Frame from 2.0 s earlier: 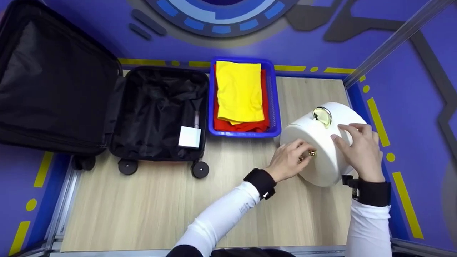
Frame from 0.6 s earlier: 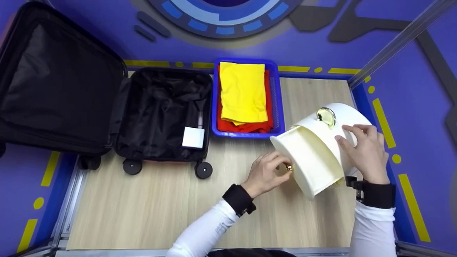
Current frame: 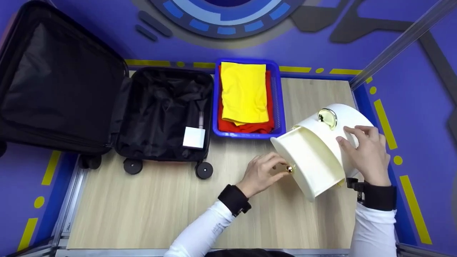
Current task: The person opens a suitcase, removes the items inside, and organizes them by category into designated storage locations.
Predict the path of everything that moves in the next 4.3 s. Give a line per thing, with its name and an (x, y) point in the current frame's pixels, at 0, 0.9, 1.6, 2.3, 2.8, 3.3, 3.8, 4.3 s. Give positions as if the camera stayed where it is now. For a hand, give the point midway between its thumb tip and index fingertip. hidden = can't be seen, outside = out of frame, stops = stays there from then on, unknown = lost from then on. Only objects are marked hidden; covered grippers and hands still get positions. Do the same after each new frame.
small white box: (194, 138) (199, 134) (194, 135) (226, 122) (293, 135) (313, 149) (308, 150) (308, 151)
left hand: (288, 170) (204, 135) (202, 138) (234, 125) (297, 141) (318, 157) (311, 160) (313, 161)

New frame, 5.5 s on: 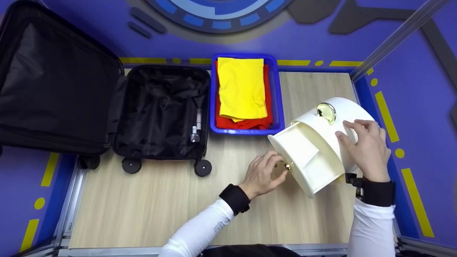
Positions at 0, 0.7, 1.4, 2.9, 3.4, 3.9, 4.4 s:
top white drawer with gold knob: (305, 158) (309, 155) (318, 148) stops
middle white drawer with gold knob: hidden hidden (309, 162) (306, 156) (307, 157) (302, 163) (299, 165)
left hand: (287, 168) (300, 165) (317, 153) (306, 160) (303, 163) (290, 172) (284, 177)

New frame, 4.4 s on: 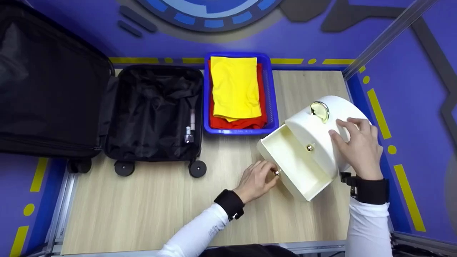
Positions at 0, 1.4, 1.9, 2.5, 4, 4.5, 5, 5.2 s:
small nail polish bottle: (189, 136) hidden hidden hidden (232, 116) (273, 135) (291, 153) hidden
left hand: (279, 176) (199, 122) (196, 135) (196, 137) (240, 116) (279, 139) (296, 164) (295, 168)

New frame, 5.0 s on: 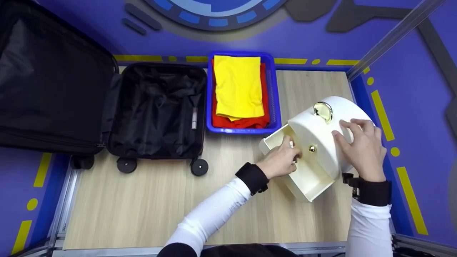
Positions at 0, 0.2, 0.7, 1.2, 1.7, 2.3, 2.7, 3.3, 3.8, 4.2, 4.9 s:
middle white drawer with gold knob: (298, 167) (298, 167) (298, 167) (298, 167) (298, 167) (298, 167) (296, 164) (298, 162) (301, 158) (305, 155) (304, 155)
small nail polish bottle: (293, 153) hidden hidden hidden (296, 162) (296, 162) (296, 162) (296, 162) (296, 162) hidden hidden
left hand: (298, 164) (297, 169) (297, 171) (298, 171) (297, 154) (273, 168) (279, 176) (287, 173) (297, 167) (305, 161) (302, 160)

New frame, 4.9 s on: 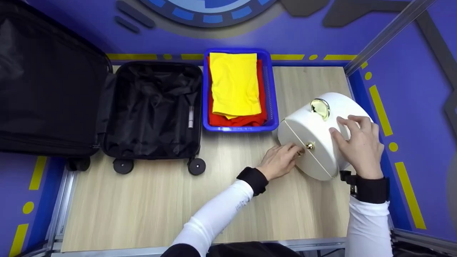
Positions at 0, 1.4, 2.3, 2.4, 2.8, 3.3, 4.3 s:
left hand: (300, 157) (293, 157) (292, 158) (292, 158) (292, 159) (291, 160) (278, 171)

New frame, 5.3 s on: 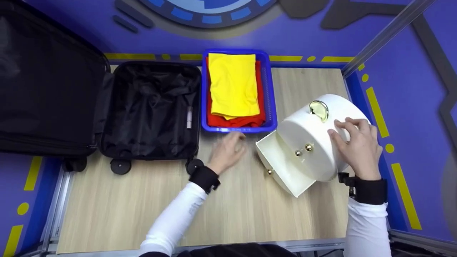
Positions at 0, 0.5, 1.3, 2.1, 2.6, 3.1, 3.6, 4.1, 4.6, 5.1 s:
pink lip gloss tube: (189, 118) (189, 115) (188, 110) (191, 89) (243, 112) (274, 145) (285, 169) hidden hidden hidden

